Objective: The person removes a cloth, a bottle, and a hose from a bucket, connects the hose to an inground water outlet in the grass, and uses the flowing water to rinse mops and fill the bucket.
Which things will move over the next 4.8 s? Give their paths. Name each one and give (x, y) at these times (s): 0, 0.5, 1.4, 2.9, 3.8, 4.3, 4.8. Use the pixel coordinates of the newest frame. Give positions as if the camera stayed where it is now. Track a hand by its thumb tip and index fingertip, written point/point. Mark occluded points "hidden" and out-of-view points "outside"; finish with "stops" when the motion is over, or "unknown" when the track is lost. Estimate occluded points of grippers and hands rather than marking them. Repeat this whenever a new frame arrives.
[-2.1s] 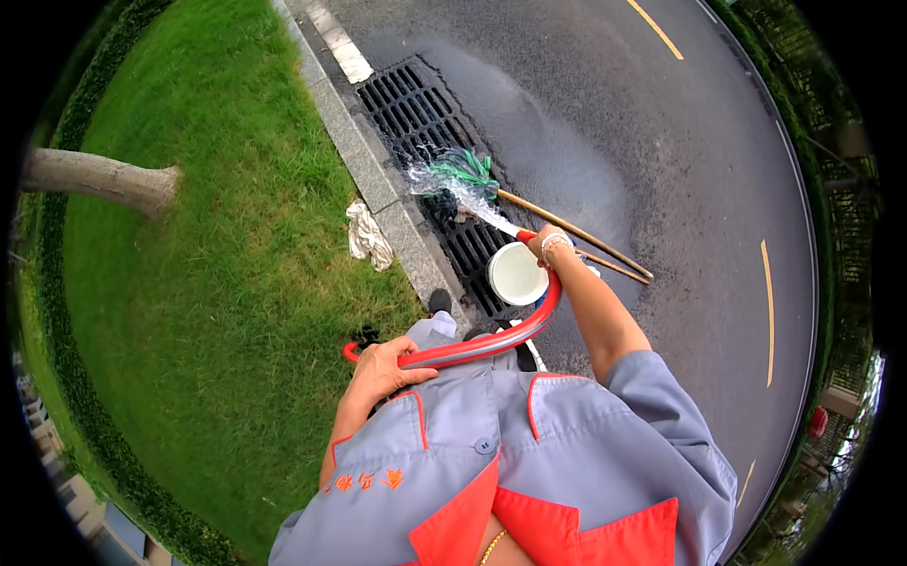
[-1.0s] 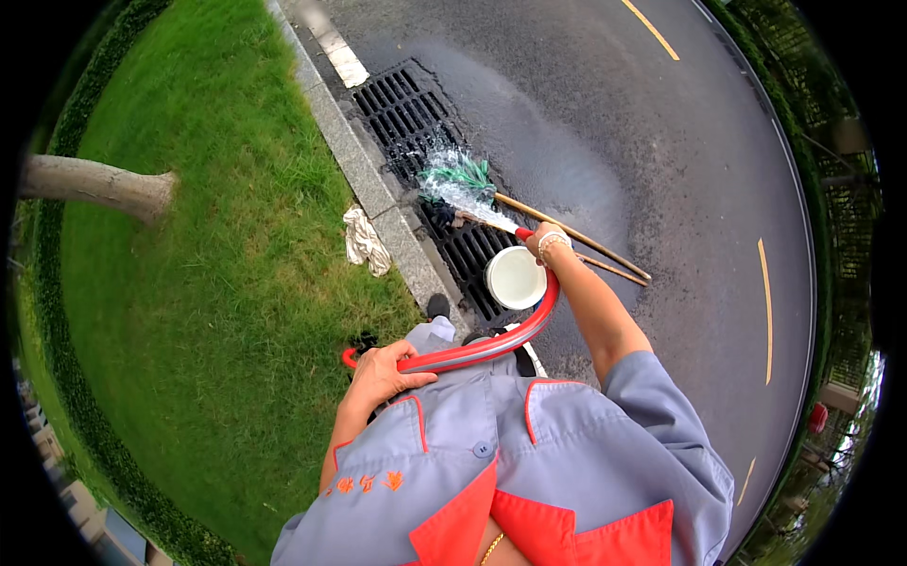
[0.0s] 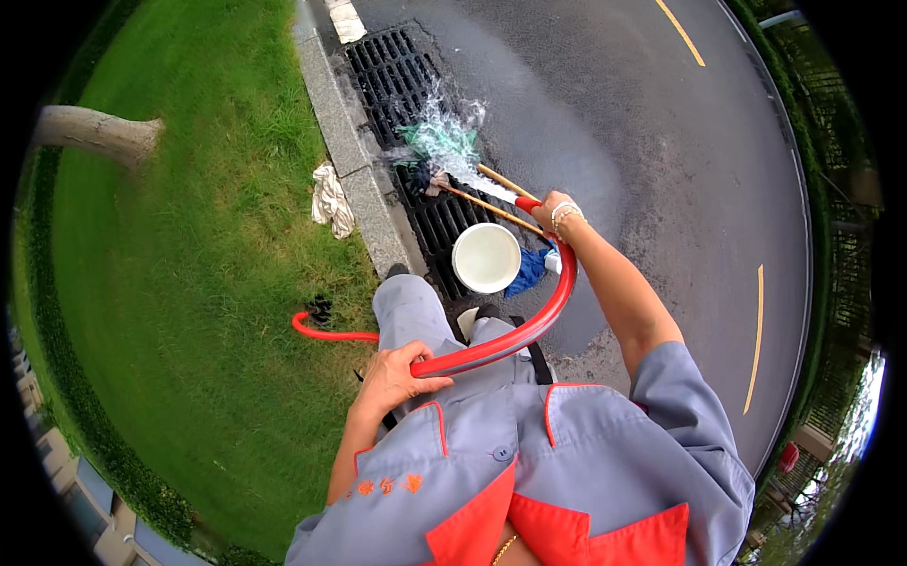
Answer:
red garden hose: (479, 355) (522, 371) (530, 270) (463, 229) (455, 229) (451, 229) (445, 234)
green string mop with wooden handle: (506, 183) (506, 183) (506, 183) (498, 160) (521, 159) (531, 167) (531, 167)
small gray rag mop with wooden handle: (489, 208) (489, 208) (489, 208) (489, 208) (489, 208) (480, 198) (473, 179)
left hand: (451, 383)/(429, 362) (505, 395)/(488, 386) (533, 280)/(524, 268) (473, 231)/(469, 229) (466, 234)/(463, 232) (460, 232)/(457, 229) (455, 235)/(450, 232)
right hand: (546, 208)/(548, 218) (570, 230)/(570, 242) (516, 185)/(518, 199) (526, 176)/(532, 180) (559, 179)/(559, 167) (519, 218)/(520, 217) (512, 199)/(514, 206)

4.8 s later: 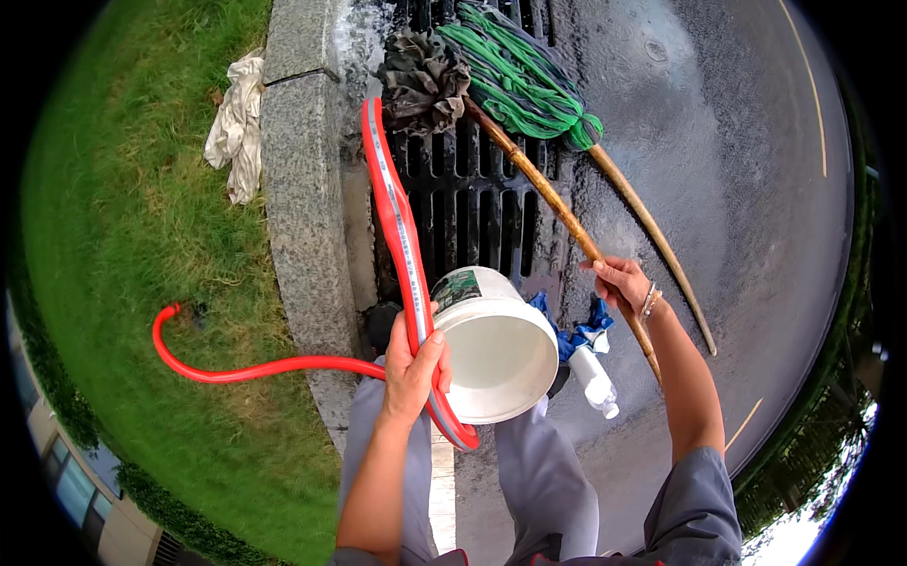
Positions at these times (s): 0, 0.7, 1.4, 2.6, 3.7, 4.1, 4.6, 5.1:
red garden hose: (418, 314) (546, 495) outside outside outside outside outside outside
small gray rag mop with wooden handle: (539, 181) outside stops
left hand: (440, 334)/(434, 308) (551, 529)/(527, 503) outside outside outside outside unknown
right hand: (595, 265)/(588, 272) (531, 333)/(517, 345) (609, 525)/(586, 542) (659, 521)/(641, 537) (657, 538)/(644, 550) outside (703, 528)/(680, 546) (755, 514)/(734, 529)

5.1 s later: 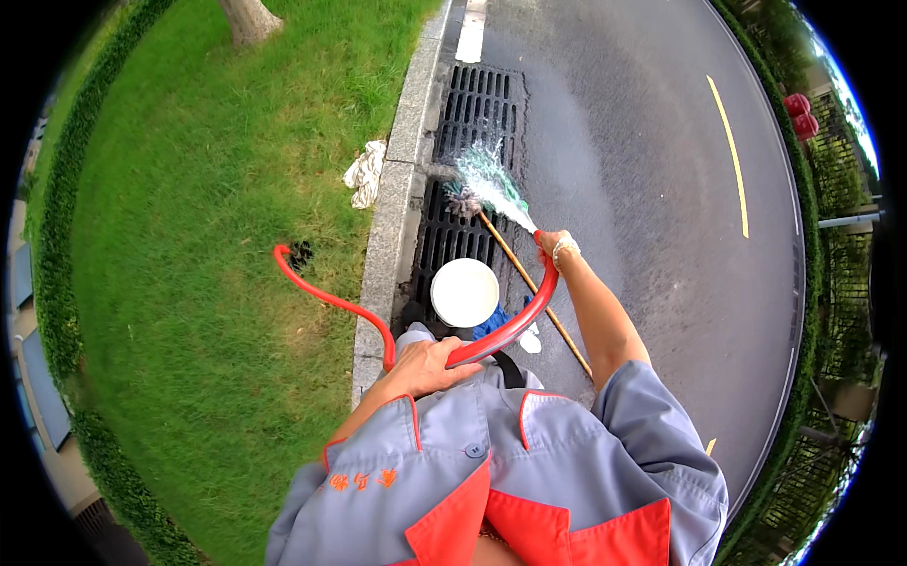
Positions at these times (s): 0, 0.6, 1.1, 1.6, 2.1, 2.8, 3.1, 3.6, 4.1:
red garden hose: (482, 347) (487, 331) (489, 340) (493, 326) (492, 328) (489, 324) (490, 329) (492, 326) (488, 334)
left hand: (479, 369)/(461, 351) (480, 351)/(463, 338) (487, 355)/(468, 344) (489, 349)/(467, 339) unknown
right hand: (542, 235)/(541, 244) (546, 217)/(544, 227) (535, 212)/(537, 224) (543, 208)/(543, 219) (538, 202)/(537, 213) (540, 216)/(540, 228) (546, 226)/(544, 234) (558, 230)/(556, 238) (548, 234)/(546, 242)

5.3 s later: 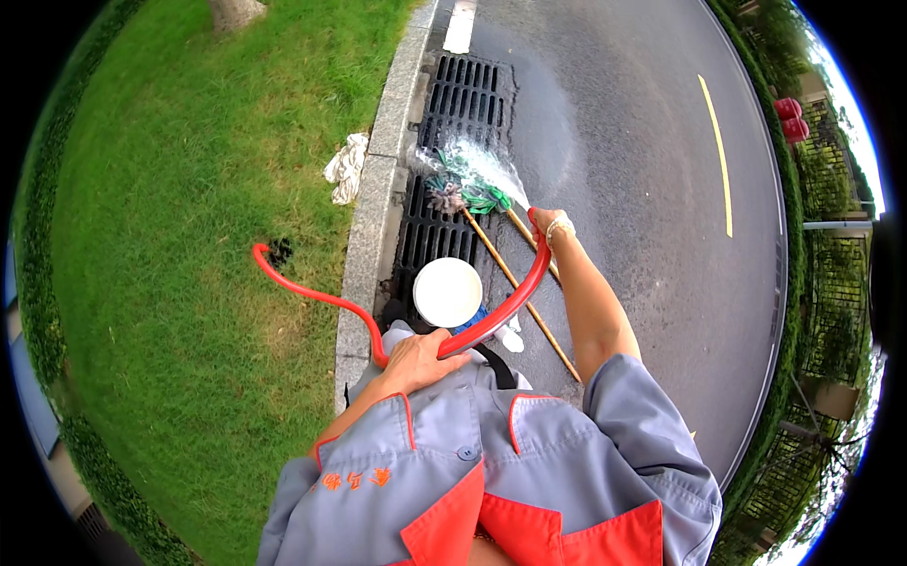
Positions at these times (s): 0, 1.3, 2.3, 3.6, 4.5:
right hand: (533, 218)/(531, 230) (526, 199)/(523, 209) (542, 226)/(540, 235) (530, 223)/(530, 234) (532, 213)/(532, 226)

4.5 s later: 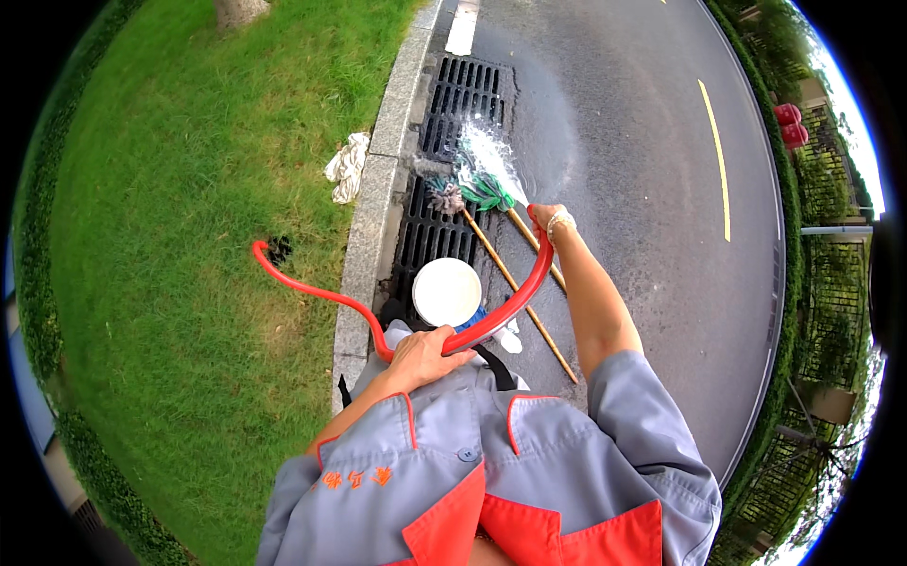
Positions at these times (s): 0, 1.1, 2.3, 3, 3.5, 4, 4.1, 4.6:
right hand: (533, 213)/(533, 227) (537, 228)/(537, 238) (528, 210)/(527, 221) (520, 218)/(520, 229) (532, 217)/(533, 228) (527, 196)/(527, 209) (524, 201)/(524, 214) (532, 210)/(532, 223)

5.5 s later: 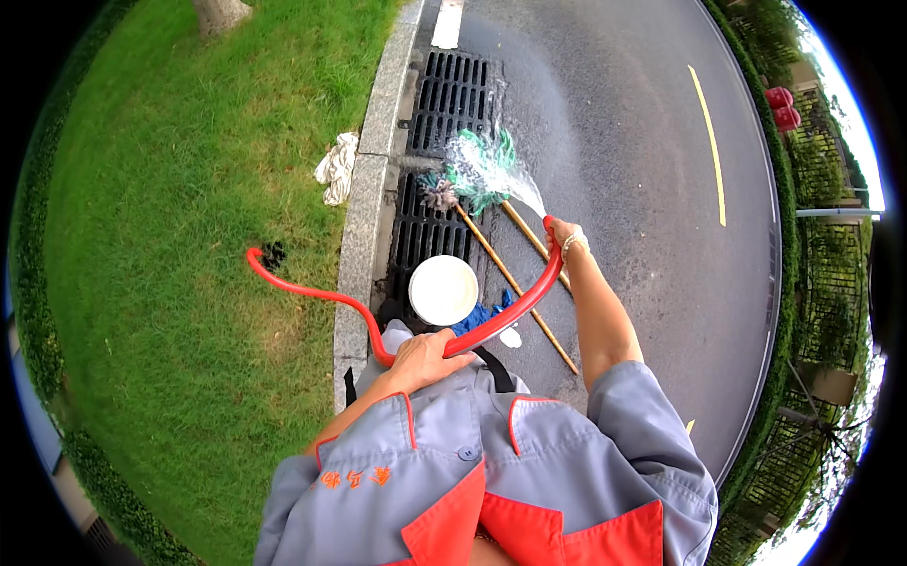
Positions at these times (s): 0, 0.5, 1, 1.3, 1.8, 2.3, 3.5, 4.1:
right hand: (547, 225)/(544, 235) (539, 234)/(538, 243) (549, 227)/(546, 234) (548, 224)/(546, 234) (521, 214)/(524, 226) (525, 200)/(525, 213) (534, 216)/(533, 228) (519, 232)/(520, 243)

